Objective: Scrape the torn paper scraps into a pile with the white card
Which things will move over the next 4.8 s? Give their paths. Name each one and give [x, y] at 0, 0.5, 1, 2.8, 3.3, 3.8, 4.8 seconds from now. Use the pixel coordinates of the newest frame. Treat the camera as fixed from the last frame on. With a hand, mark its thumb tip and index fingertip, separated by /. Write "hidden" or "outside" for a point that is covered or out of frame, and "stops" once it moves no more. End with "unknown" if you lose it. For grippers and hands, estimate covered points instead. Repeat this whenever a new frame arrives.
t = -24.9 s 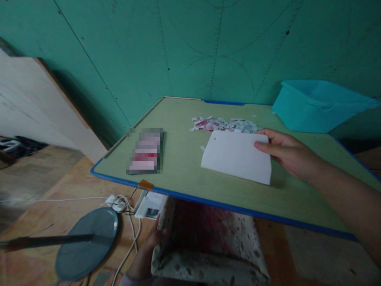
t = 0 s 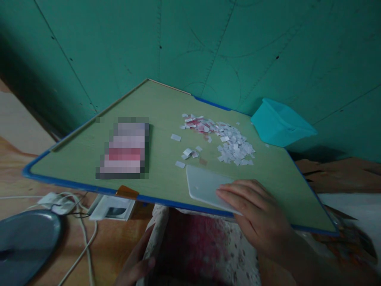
white plastic card: [213, 190] [214, 181] [220, 185] [231, 175] [220, 192] [240, 166] [217, 185]
right hand: [235, 201]/[217, 193] [233, 194]/[216, 186] [244, 197]/[225, 190] [253, 186]/[238, 179] [246, 201]/[227, 196] [254, 172]/[247, 165] [229, 180]/[219, 178]

